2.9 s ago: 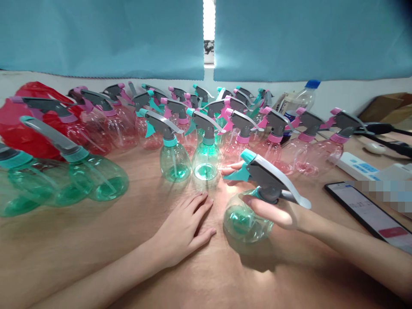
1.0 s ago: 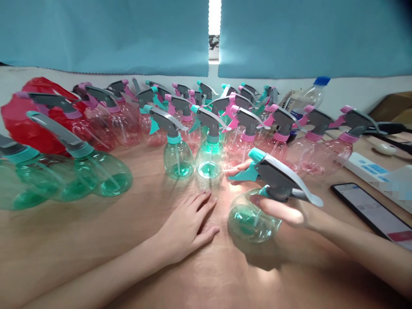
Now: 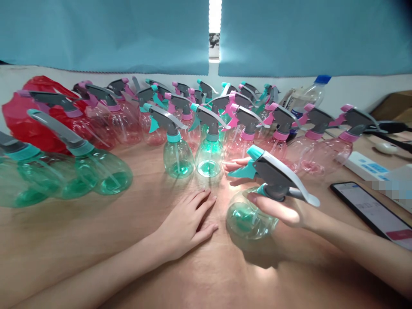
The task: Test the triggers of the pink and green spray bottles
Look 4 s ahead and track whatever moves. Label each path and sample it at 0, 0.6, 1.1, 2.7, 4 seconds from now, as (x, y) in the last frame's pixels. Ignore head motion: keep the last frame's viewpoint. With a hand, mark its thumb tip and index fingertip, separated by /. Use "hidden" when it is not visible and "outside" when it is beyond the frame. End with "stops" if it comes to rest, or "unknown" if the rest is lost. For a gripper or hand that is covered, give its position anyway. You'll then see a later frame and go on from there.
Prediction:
right hand: (248, 197)/(226, 166) (245, 194)/(239, 194) unknown

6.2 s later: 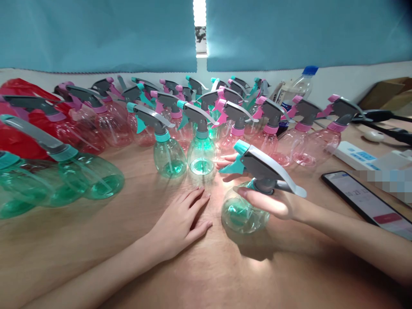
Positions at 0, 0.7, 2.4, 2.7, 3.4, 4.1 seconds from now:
green spray bottle: (249, 201) (251, 201) (249, 205) (236, 205) (212, 204) (129, 180)
left hand: (210, 222)/(210, 196) (210, 222)/(210, 196) (210, 219)/(211, 201) (211, 219)/(212, 199) (192, 231)/(195, 208) (112, 239)/(124, 234)
right hand: (237, 190)/(214, 175) (250, 193)/(253, 191) (227, 197)/(217, 181) unknown

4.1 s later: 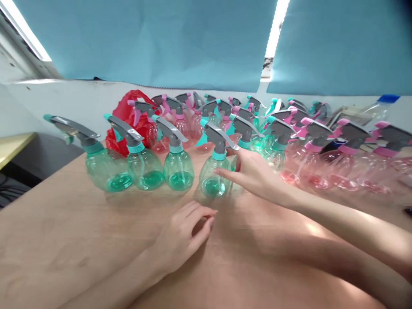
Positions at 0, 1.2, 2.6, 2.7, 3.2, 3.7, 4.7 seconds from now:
green spray bottle: (216, 171) (210, 159) stops
green spray bottle: (241, 155) (241, 155) (241, 161) (243, 164) (263, 194) (307, 220) (359, 225)
left hand: (208, 219)/(217, 216) (202, 212)/(207, 196) (203, 206)/(207, 197) (205, 207)/(208, 197) (226, 219)/(225, 202) (315, 258)/(296, 194) (338, 258)/(327, 218)
right hand: (216, 170)/(224, 160) (228, 171)/(230, 155) (241, 165)/(246, 149) (244, 168)/(248, 151) (273, 207)/(266, 176) (336, 246)/(311, 199) (360, 211)/(336, 181)

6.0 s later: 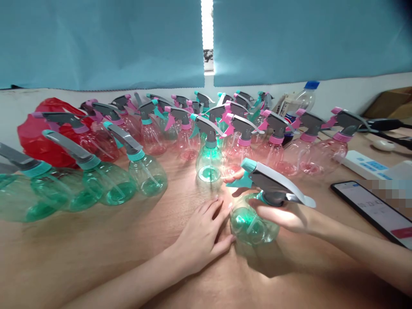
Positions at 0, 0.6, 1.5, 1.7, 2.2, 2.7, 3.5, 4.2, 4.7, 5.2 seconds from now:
right hand: (248, 205)/(225, 178) (248, 205)/(223, 166) (253, 204)/(224, 166) (252, 203)/(223, 169) (253, 204)/(226, 165) (254, 205)/(225, 160) (256, 200)/(255, 196) (252, 202)/(232, 162) (252, 202)/(230, 161) (253, 201)/(229, 159)

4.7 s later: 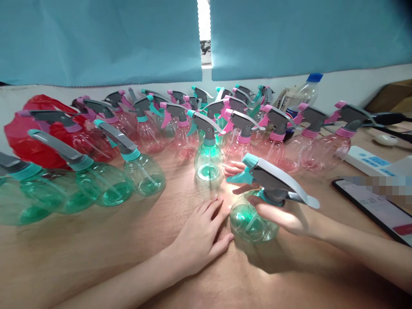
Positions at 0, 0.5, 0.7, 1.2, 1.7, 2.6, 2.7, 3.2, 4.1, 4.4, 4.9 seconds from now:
right hand: (252, 203)/(229, 161) (253, 202)/(227, 159) (256, 201)/(223, 175) (256, 201)/(246, 216) (257, 199)/(256, 196) (251, 202)/(229, 190) (252, 201)/(226, 186) (252, 200)/(225, 166) (250, 204)/(231, 168) (254, 205)/(230, 167) (258, 200)/(235, 194)

